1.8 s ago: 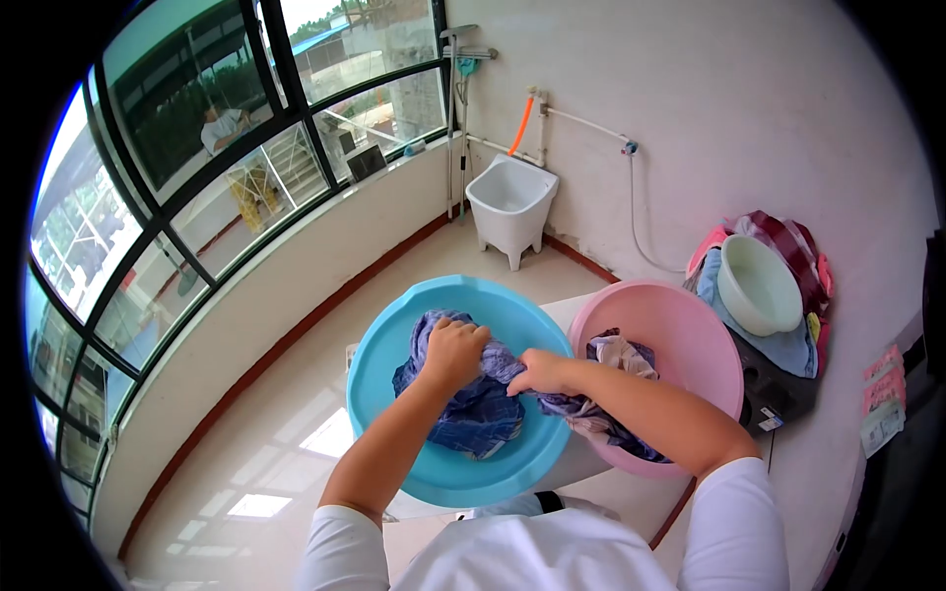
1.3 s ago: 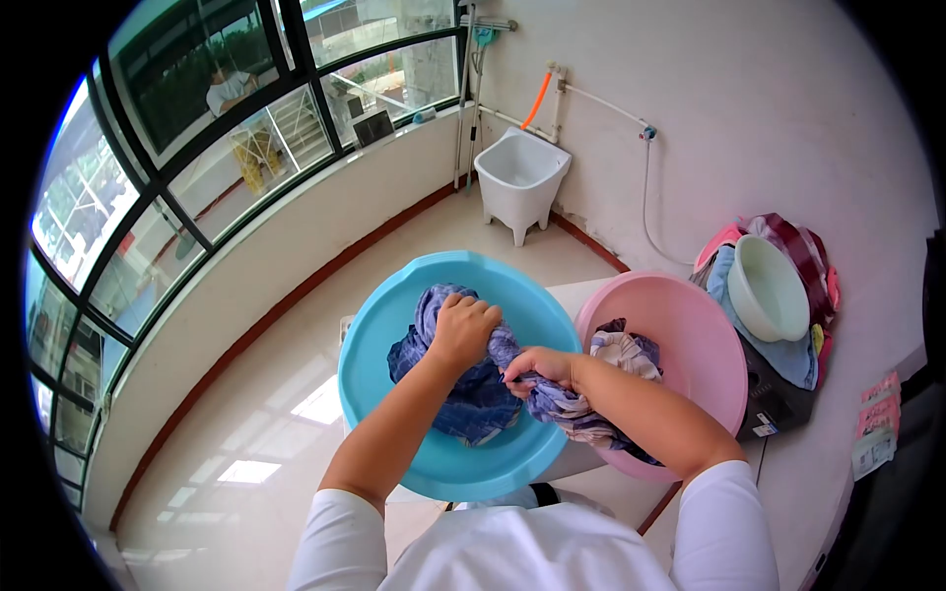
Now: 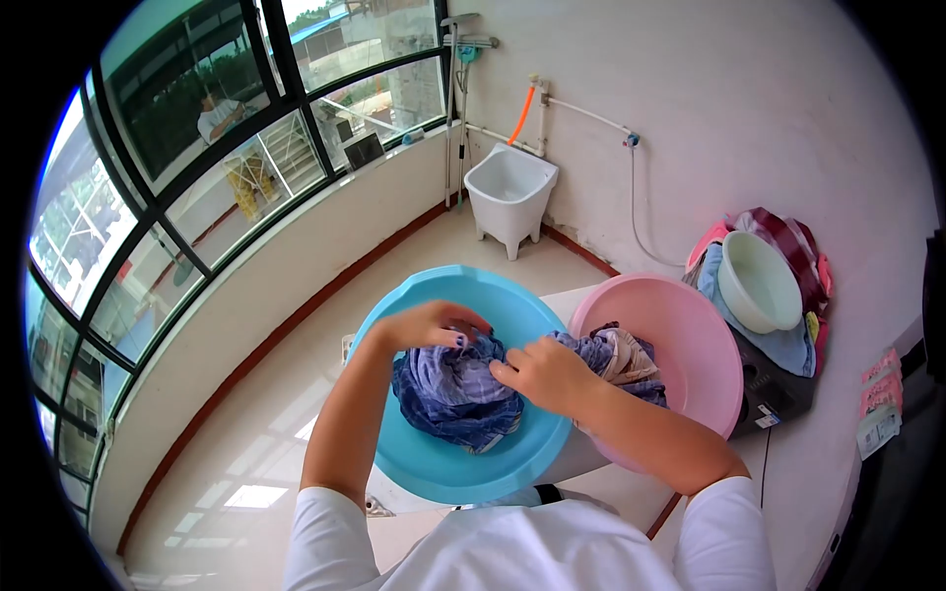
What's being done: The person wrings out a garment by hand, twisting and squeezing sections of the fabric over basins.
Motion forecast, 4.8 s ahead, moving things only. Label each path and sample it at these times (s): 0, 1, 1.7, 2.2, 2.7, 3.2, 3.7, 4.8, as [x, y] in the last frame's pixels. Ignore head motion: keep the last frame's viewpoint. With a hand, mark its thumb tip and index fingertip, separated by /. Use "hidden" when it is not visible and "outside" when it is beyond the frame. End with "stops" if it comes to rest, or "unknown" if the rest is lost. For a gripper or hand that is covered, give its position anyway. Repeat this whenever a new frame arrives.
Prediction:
purple-blue plaid garment: [485, 366] [521, 369] [564, 375] [598, 367] [566, 378] stops
left hand: [468, 348]/[484, 330] [513, 369]/[516, 356] [506, 388]/[517, 362] [546, 397]/[552, 362] stops
right hand: [516, 377]/[500, 368] [542, 377]/[539, 370] [616, 404]/[623, 342] [688, 330]/[693, 310] [604, 364]/[603, 354] stops

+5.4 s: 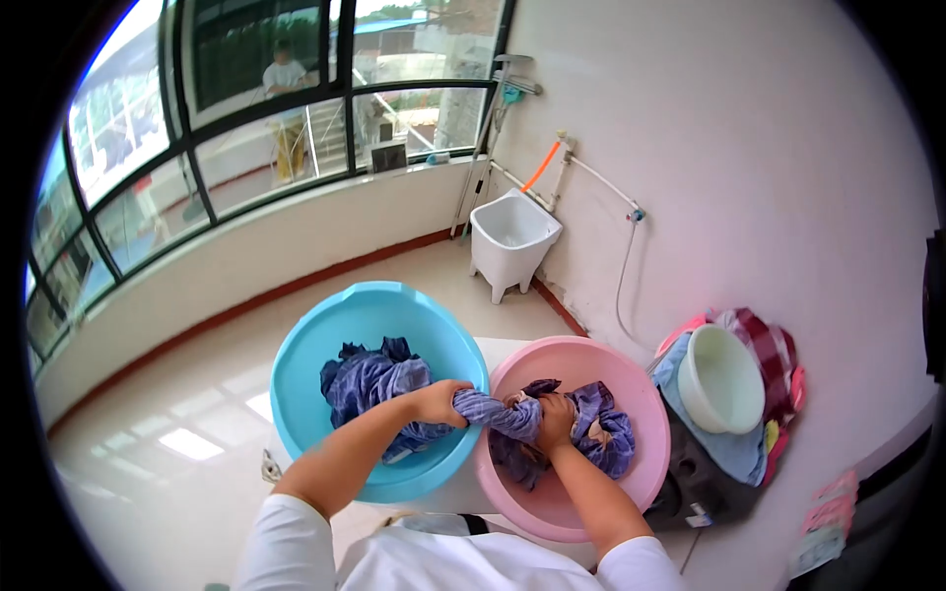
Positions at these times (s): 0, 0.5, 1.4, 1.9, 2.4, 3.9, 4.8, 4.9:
purple-blue plaid garment: [485, 409] [472, 404] [437, 413] [417, 361] [420, 409] [444, 398] [428, 434] [411, 439]
left hand: [461, 427]/[474, 404] [473, 426]/[477, 397] [406, 422]/[426, 391] [376, 346]/[380, 331] [394, 427]/[392, 400] [425, 408]/[430, 387] [451, 423]/[457, 433] [426, 442]/[441, 459]
right hand: [534, 412]/[537, 400] [476, 373]/[478, 357] [459, 383]/[467, 392] [453, 385]/[471, 371] [435, 399]/[457, 384] [446, 412]/[456, 385] [449, 418]/[447, 407] [449, 417]/[446, 407]

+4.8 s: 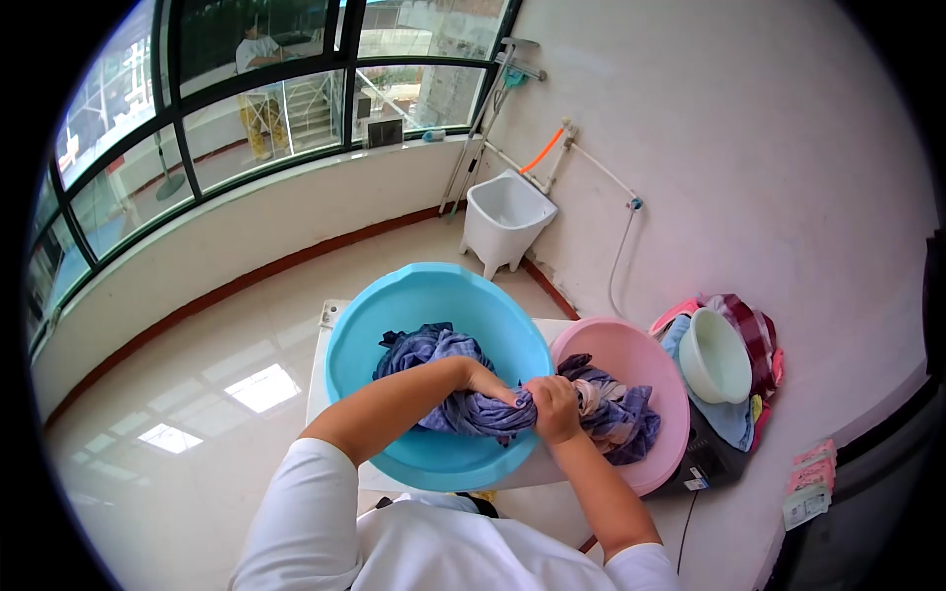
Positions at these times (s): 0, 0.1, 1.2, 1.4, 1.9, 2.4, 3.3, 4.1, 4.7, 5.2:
purple-blue plaid garment: [500, 415] [490, 422] [507, 389] [497, 393] [476, 383] [474, 386] [492, 386] [491, 375] [488, 384] [476, 377]
left hand: [523, 403]/[513, 412] [512, 423]/[513, 438] [504, 403]/[497, 393] [476, 416]/[482, 386] [450, 389]/[466, 361] [441, 400]/[444, 363] [482, 414]/[489, 402] [484, 383]/[483, 371] [480, 392]/[475, 384] [469, 404]/[478, 370]
right hand: [528, 398]/[528, 387] [529, 397]/[526, 387] [523, 395]/[520, 390] [521, 401]/[522, 392] [494, 404]/[498, 354] [501, 388]/[498, 374] [510, 379]/[509, 367] [501, 398]/[502, 391] [497, 403]/[500, 397] [490, 384]/[487, 356]

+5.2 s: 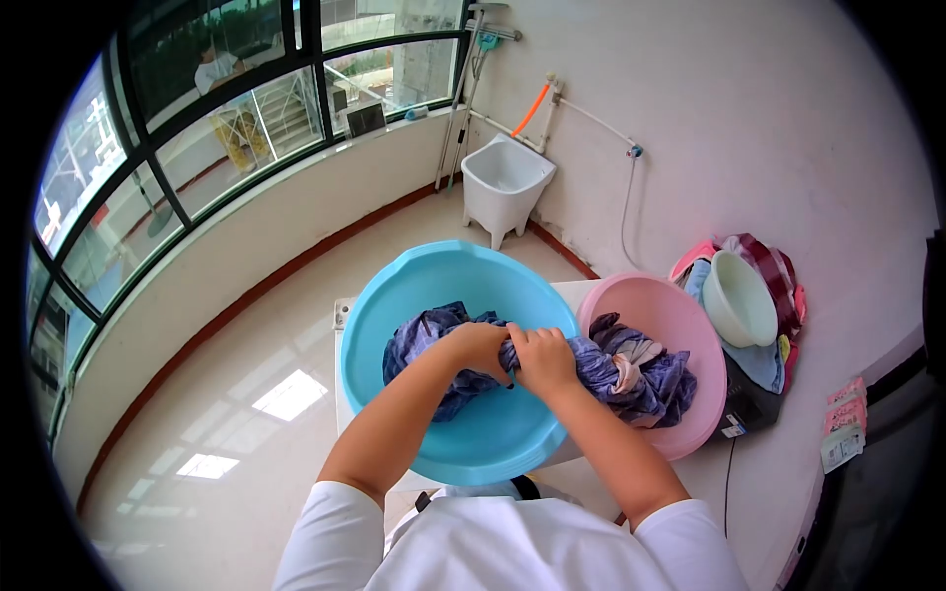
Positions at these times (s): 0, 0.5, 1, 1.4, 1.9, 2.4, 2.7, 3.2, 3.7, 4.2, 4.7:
purple-blue plaid garment: [507, 355] [506, 333] [519, 314] [513, 344] [512, 359] [518, 353] stops
left hand: [504, 385]/[508, 347] [468, 361]/[472, 323] [479, 315]/[463, 289] [465, 278]/[457, 291] [505, 331]/[508, 356] [518, 390]/[520, 374] [504, 366]/[497, 361] [505, 358]/[498, 351] [504, 360]/[498, 350] [512, 376]/[499, 368] [500, 362]/[497, 364]
right hand: [522, 359]/[515, 331] [531, 340]/[530, 313] [541, 332]/[546, 303] [535, 344]/[533, 320] [524, 350]/[528, 329] [533, 339]/[527, 331] [532, 353]/[536, 347] [523, 375]/[523, 372] [526, 368]/[517, 315] [534, 352]/[523, 332] [526, 372]/[525, 362]

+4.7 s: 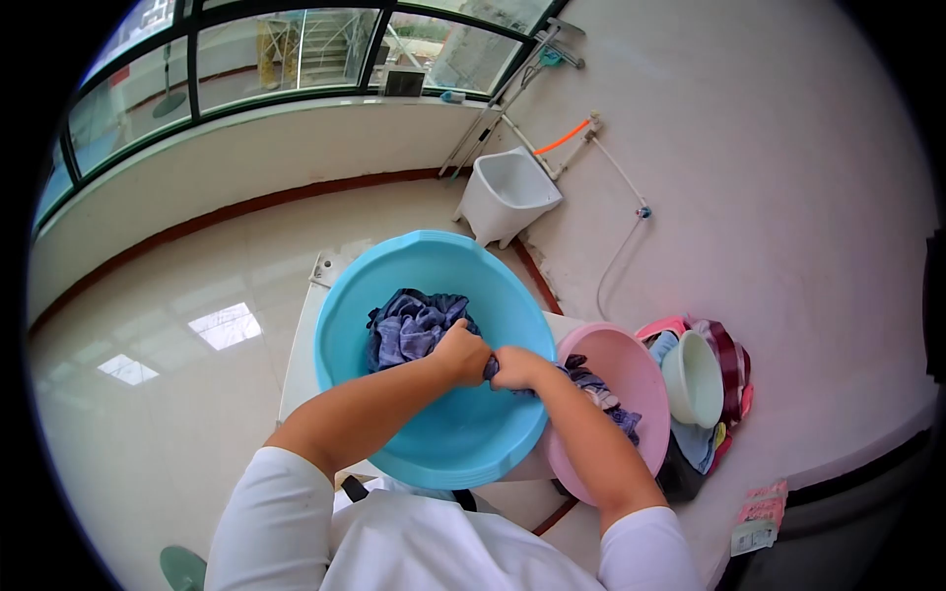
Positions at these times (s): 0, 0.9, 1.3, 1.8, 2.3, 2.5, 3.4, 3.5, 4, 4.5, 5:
purple-blue plaid garment: [491, 366] [504, 336] [532, 316] [562, 386] [555, 392] [568, 398] [515, 401] [508, 399] [507, 399] [511, 403] [548, 383]
left hand: [473, 371]/[469, 372] [428, 370]/[451, 325] [479, 291]/[468, 265] [429, 370]/[411, 350] [486, 319]/[473, 341] [471, 381]/[478, 381] [461, 364]/[467, 354] [461, 364]/[468, 355] [455, 369]/[468, 357] [455, 372]/[463, 363] [456, 363]/[457, 352]
right hand: [495, 388]/[494, 378] [523, 349]/[533, 327] [532, 342]/[554, 325] [509, 358]/[514, 334] [504, 358]/[515, 335] [510, 354]/[515, 335] [474, 394]/[474, 383] [475, 395]/[471, 382] [479, 398]/[479, 387] [474, 404]/[482, 399] [475, 383]/[485, 354]

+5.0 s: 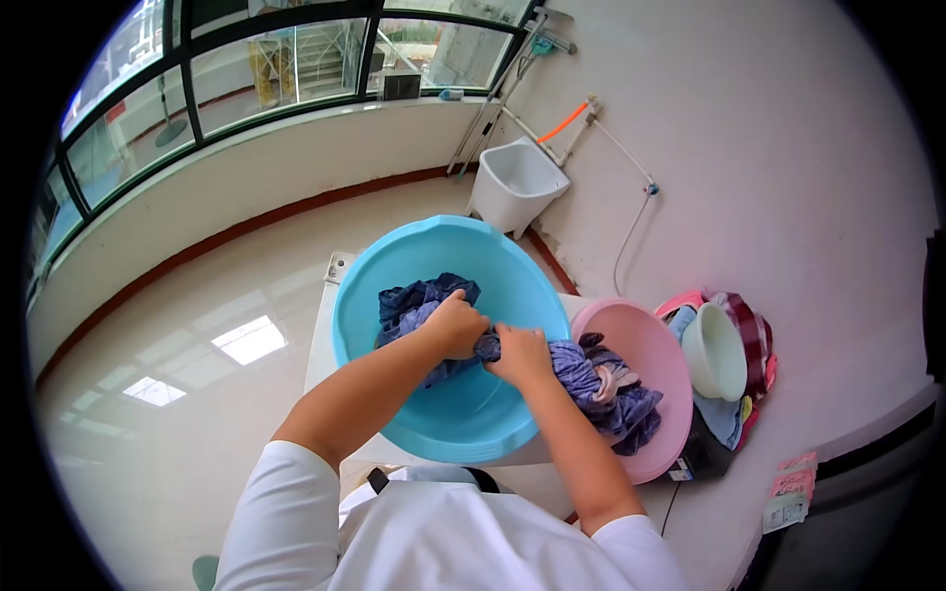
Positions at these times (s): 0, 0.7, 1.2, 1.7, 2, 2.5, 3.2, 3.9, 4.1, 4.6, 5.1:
purple-blue plaid garment: [562, 359] [562, 357] [536, 316] [532, 311] [572, 356] [564, 357] [560, 355] [593, 355] [590, 354] [571, 357] [560, 361]
left hand: [470, 346]/[470, 336] [472, 335]/[484, 293] [475, 376]/[497, 326] [443, 330]/[430, 291] [450, 367]/[440, 327] [481, 365]/[486, 321] [431, 390]/[442, 333] [489, 376]/[505, 377] [504, 379]/[508, 365] [494, 343]/[486, 340] [491, 358]/[480, 351]
right hand: [490, 365]/[499, 336] [491, 339]/[493, 305] [543, 327]/[558, 298] [540, 321]/[560, 298] [530, 333]/[538, 305] [518, 342]/[520, 313] [500, 342]/[499, 334] [528, 351]/[526, 343] [522, 334]/[526, 336] [510, 346]/[508, 345] [499, 358]/[498, 352]

